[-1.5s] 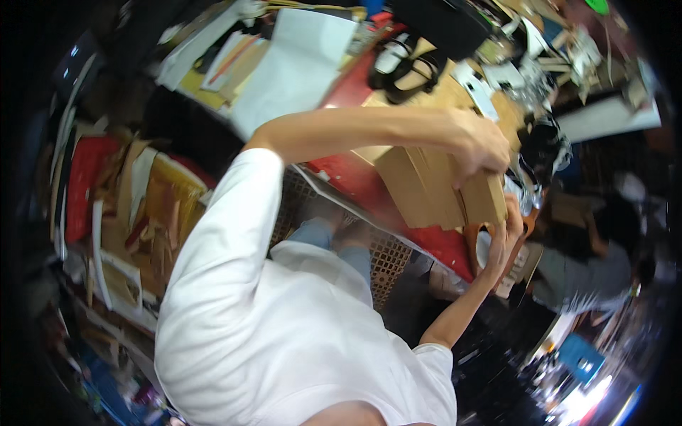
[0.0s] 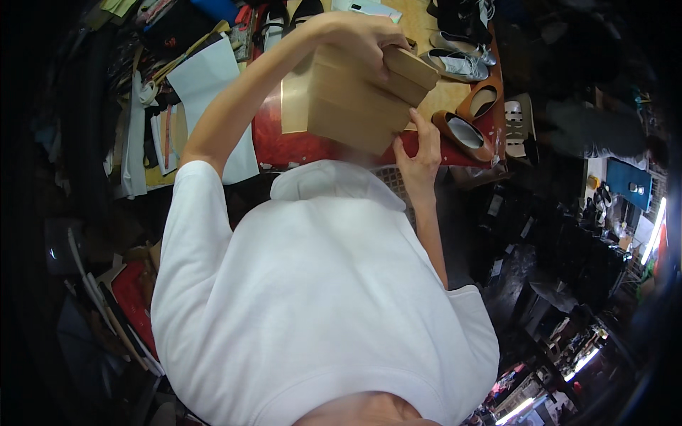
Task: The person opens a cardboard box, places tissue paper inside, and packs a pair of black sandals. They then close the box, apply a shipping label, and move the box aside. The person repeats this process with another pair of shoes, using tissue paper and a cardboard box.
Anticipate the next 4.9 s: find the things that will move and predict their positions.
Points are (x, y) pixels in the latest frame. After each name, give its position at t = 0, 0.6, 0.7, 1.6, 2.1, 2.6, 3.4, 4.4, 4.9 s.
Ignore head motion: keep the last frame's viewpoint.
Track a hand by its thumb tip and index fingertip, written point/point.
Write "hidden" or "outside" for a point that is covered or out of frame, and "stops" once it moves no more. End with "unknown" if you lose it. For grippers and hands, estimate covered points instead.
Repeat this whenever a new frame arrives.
printed cardboard shoe box: (384, 69) (364, 46) (359, 39) (120, 160) (178, 142) stops
plain cardboard shoe box: (350, 122) (362, 124) (359, 130) (341, 96) (333, 91) (326, 108) (328, 123) (336, 116) (328, 113)
plain cardboard shoe box: (360, 98) (366, 106) (365, 105) (376, 79) (380, 86) (377, 93) (412, 102) (405, 102) (405, 102)
white tissue paper sheet: (213, 101) (213, 101) (213, 101) (213, 101) (213, 101) (213, 101) (213, 101) (222, 118) (233, 113)
left hand: (383, 74)/(402, 59) (376, 33)/(393, 12) (368, 20)/outside (142, 175)/(134, 166) (169, 182)/(167, 173) (339, 67)/(333, 60) (291, 142)/(283, 109) (249, 149)/(243, 154) (274, 95)/(265, 96)
right hand: (393, 139)/(410, 115) (389, 130)/(399, 116) (390, 131)/(400, 117) (373, 136)/(376, 121) (390, 143)/(392, 123) (386, 152)/(392, 133) (420, 167)/(413, 157) (367, 145)/(366, 130) (291, 143)/(298, 111)

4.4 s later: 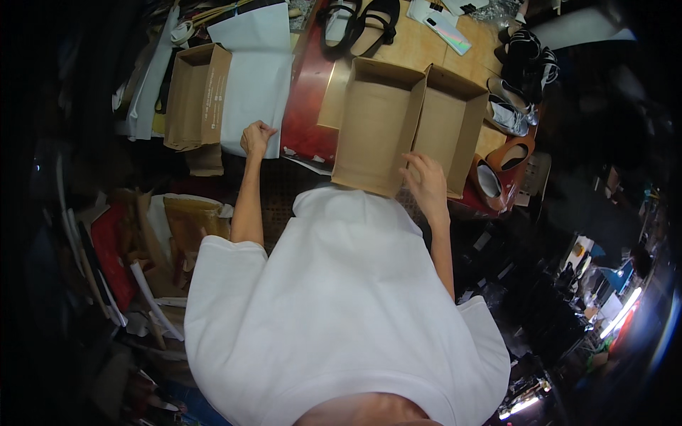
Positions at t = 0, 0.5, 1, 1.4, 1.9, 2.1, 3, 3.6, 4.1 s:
white tissue paper sheet: (256, 85) (277, 91) (384, 123) (391, 125) (379, 126) (379, 130) (349, 124) stops
black sandal with white trim: (541, 72) (541, 72) (541, 72) (541, 72) (541, 72) (541, 72) (541, 72) (543, 75) (549, 114)
white shipping label: hidden hidden hidden hidden (490, 182) (507, 161) (546, 109) (568, 88) (570, 200)
left hand: (274, 126)/(265, 129) (327, 86)/(316, 82) (376, 102)/(361, 69) (369, 118)/(359, 82) (339, 91)/(340, 93) (319, 82)/(331, 87) (505, 60)/(487, 46) (513, 71)/(502, 64) (512, 80)/(488, 53)
right hand: (405, 171)/(408, 156) (334, 146)/(351, 115) (453, 136)/(444, 132) (482, 136)/(484, 134) (420, 137)/(418, 133) (474, 125)/(468, 126) (561, 85)/(559, 87) (556, 62)/(553, 63) (568, 147)/(557, 147)

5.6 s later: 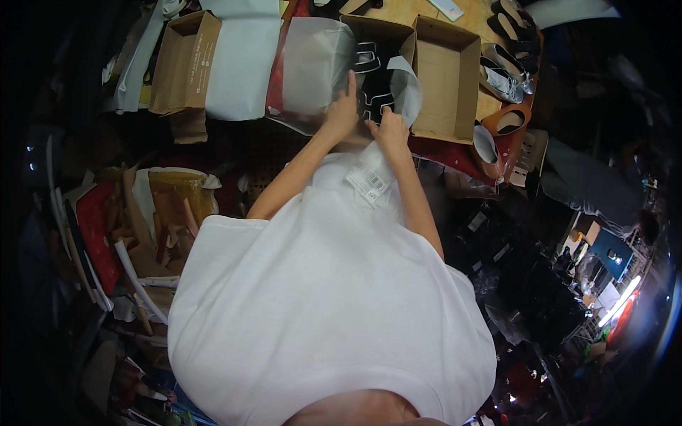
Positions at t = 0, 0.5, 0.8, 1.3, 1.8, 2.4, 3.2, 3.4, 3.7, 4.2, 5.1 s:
white tissue paper sheet: (318, 75) (307, 75) (310, 71) (365, 66) (378, 67) (390, 60) (345, 32) stops
white tissue paper sheet: (243, 62) (243, 62) (243, 62) (243, 62) (243, 62) (243, 62) (245, 57) (250, 56) (246, 57) (306, 32) (435, 94)
black sandal with white trim: (362, 66) (347, 75) (347, 75) hidden hidden hidden hidden hidden hidden hidden hidden
white shipping label: (370, 177) (397, 178) (394, 170) (385, 166) (457, 151) (522, 128) (394, 111) (384, 137) (363, 127) (346, 130) (486, 143)
left hand: (351, 115)/(346, 73) (319, 101)/(305, 85) (301, 80)/(302, 74) (383, 82)/(379, 58) (377, 61)/(376, 54) (380, 31)/(376, 26) (265, 85)/(258, 88) (251, 72)/(242, 80) (231, 31)/(218, 36) (362, 17)/(362, 26) (439, 92)/(432, 56)
right hand: (367, 124)/(385, 114) (403, 122)/(416, 117) (398, 115)/(410, 109) (383, 110)/(392, 102) (455, 100)/(454, 93) (502, 64)/(502, 62) (365, 38)/(384, 36) (342, 70)/(354, 75) (315, 70)/(325, 70) (359, 72)/(363, 65) (481, 108)/(480, 102)

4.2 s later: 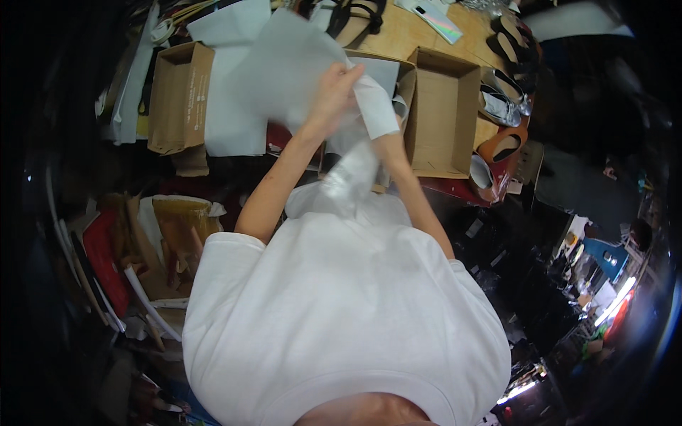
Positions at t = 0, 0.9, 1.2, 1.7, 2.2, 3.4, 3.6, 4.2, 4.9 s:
white tissue paper sheet: (304, 80) (433, 124) (448, 127) stops
black braided sandal: (518, 36) (518, 36) (518, 36) (516, 43) (517, 45) (513, 23) (471, 40) (431, 102) (426, 84)
black braided sandal: (510, 53) (510, 53) (510, 53) (510, 53) (513, 66) (549, 85) (552, 98) (479, 106) (463, 98)
white shipping label: (348, 179) (482, 164) (515, 148) (521, 110) (528, 115) (546, 141) (527, 162) (446, 171) (435, 143)
left hand: (361, 65)/(361, 72) (437, 128)/(431, 91) (460, 77)/(454, 61) (505, 23)/(483, 15) (501, 38)/(503, 20) (519, 18)/(511, 2) (476, 36)/(467, 26) (433, 136)/(417, 108) (436, 108)/(428, 82)
right hand: (359, 120)/(363, 110) (477, 131)/(477, 123) (520, 115)/(519, 114) (524, 85)/(519, 83) (527, 85)/(528, 81) (558, 114)/(560, 107) (548, 131)/(544, 126) (481, 140)/(481, 135) (465, 120)/(473, 114)

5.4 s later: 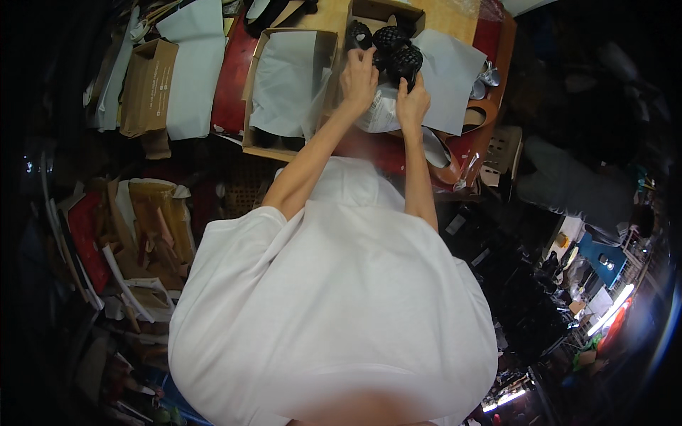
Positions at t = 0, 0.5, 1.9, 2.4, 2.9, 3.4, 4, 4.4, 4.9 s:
plain cardboard shoe box: (288, 94) (288, 94) (288, 94) (288, 94) (288, 94) (285, 91) (284, 89) (336, 96) (336, 96)
white tissue paper sheet: (445, 81) (445, 81) (396, 63) (391, 48) (382, 53) (399, 56) stops
white shipping label: (379, 110) (387, 136) (368, 146) (389, 115) (386, 114) (366, 132) (345, 168) (386, 149) (436, 188)
left hand: (373, 69)/(372, 50) (372, 80)/(373, 64) (411, 64)/(399, 37) (374, 85)/(366, 59) (338, 74)/(332, 53) (319, 80)/(309, 65) (310, 96)/(310, 72) (364, 83)/(362, 56) (445, 192)/(445, 183)
right hand: (399, 78)/(414, 71) (394, 94)/(406, 95) (359, 108)/(361, 103) (387, 61)/(391, 47) (382, 60)/(383, 53) (377, 78)/(382, 72) (359, 130)/(357, 136) (436, 132)/(421, 130) (448, 211)/(442, 202)

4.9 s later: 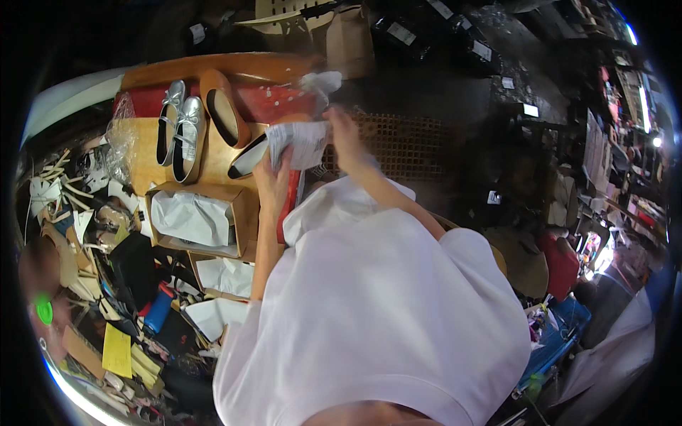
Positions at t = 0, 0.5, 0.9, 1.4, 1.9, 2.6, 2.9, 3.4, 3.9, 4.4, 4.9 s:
white shipping label: (297, 145) (296, 81) (299, 99) (294, 109) (296, 94) (328, 46) (434, 51) (464, 23) (476, 13) (493, 43) (465, 43)
flattened cardboard piece: (350, 43) (350, 43) (350, 43) (354, 38) (382, 35) (484, 128) (518, 116) (528, 64) (521, 25) (491, 14) (491, 14)
left hand: (290, 149)/(285, 142) (285, 85)/(279, 84) (281, 106)/(280, 107) (276, 107)/(269, 116) (282, 104)/(277, 103) (326, 56)/(316, 55) (428, 57)/(423, 55) (464, 25)/(456, 24) (480, 21)/(473, 19) (498, 53)/(494, 49) (475, 52)/(469, 47)
right hand: (332, 111)/(325, 115) (397, 94)/(399, 94) (386, 78)/(387, 75) (373, 65)/(374, 63) (422, 65)/(423, 63) (507, 140)/(507, 141) (525, 139)/(525, 137) (543, 85)/(542, 82) (540, 34)/(536, 33) (491, 45)/(483, 39) (465, 46)/(458, 44)

